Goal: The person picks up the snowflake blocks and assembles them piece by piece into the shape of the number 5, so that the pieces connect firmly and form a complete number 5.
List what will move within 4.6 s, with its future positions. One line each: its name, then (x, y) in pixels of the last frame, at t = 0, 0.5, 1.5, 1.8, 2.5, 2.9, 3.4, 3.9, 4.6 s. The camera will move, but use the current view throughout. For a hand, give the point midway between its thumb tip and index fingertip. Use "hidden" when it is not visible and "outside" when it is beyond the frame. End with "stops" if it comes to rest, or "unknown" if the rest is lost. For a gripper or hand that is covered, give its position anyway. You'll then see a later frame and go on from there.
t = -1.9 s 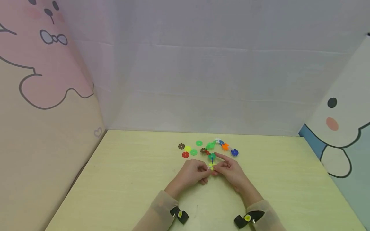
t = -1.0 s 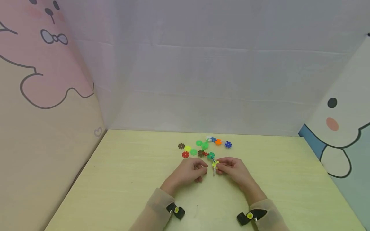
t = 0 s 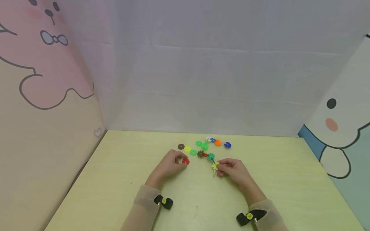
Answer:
red snowflake block: (186, 161) (185, 162) (192, 163) (196, 165) (208, 175) (210, 177) stops
left hand: (186, 162) (185, 163) (190, 164) (195, 165) (207, 176) stops

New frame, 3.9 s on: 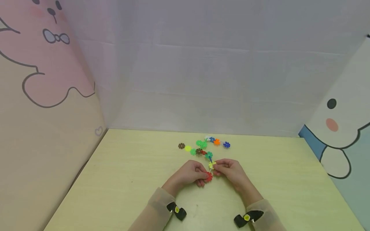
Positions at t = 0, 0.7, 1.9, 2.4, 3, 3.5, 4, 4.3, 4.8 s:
red snowflake block: (209, 176) (209, 177) (211, 174) (214, 174) (220, 172) stops
left hand: (207, 177) (207, 177) (210, 174) (208, 174) (205, 173) (198, 167) (179, 144) (181, 146) (180, 148)
right hand: (213, 165) (213, 167) (213, 166) (216, 167) (223, 165) stops

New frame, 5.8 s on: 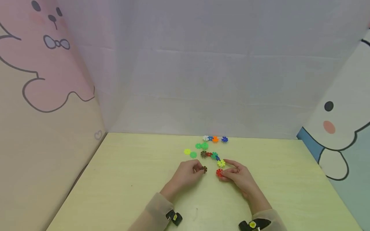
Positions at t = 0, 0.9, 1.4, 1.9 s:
brown snowflake block: (205, 169) (211, 174) stops
left hand: (202, 172) (209, 179) stops

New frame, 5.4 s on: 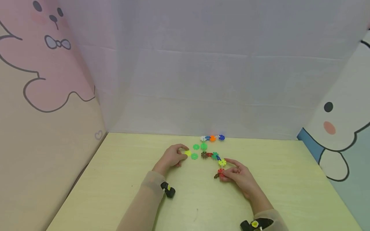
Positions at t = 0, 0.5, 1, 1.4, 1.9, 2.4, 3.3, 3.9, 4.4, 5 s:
yellow snowflake block: (188, 153) (187, 154) (187, 152) (187, 152) (191, 159) (196, 167) (210, 179) stops
left hand: (187, 153) (185, 155) (184, 157) (187, 153) (186, 157) (194, 169) (208, 181) stops

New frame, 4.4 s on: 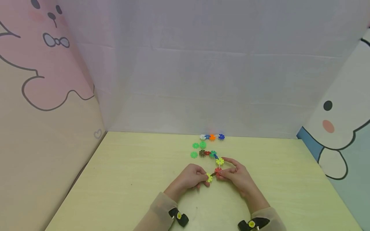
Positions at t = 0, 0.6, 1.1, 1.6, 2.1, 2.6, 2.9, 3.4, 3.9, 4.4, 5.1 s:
red snowflake block: (218, 171) (217, 173) (220, 172) (222, 172) (222, 168) (223, 168) (226, 167) stops
brown snowflake block: (213, 174) (212, 176) (217, 175) (218, 176) (218, 172) (220, 172) (222, 170) stops
yellow snowflake block: (209, 178) (209, 179) (213, 180) (214, 180) (214, 175) (216, 175) (218, 174) stops
green snowflake block: (194, 155) (194, 155) (194, 155) (194, 155) (194, 155) (194, 155) (194, 155) (194, 155) (195, 156) (197, 163) (211, 173)
left hand: (207, 179) (207, 179) (209, 179) (211, 178) (211, 175) (210, 174) (197, 165) (187, 155) (192, 157) (194, 164) (207, 174)
right hand: (221, 165) (219, 166) (223, 165) (224, 169) (218, 178) (217, 176) (220, 175) stops

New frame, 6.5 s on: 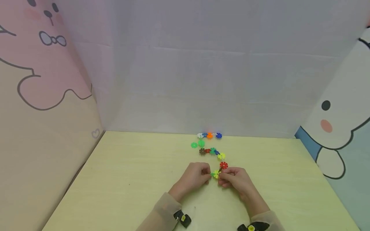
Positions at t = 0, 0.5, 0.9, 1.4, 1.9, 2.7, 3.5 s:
green snowflake block: (194, 145) (194, 145) (194, 145) (194, 145) (194, 145) (192, 152) (190, 162)
left hand: (210, 177) (210, 175) (210, 176) (194, 159) (190, 146) (192, 154) (190, 163)

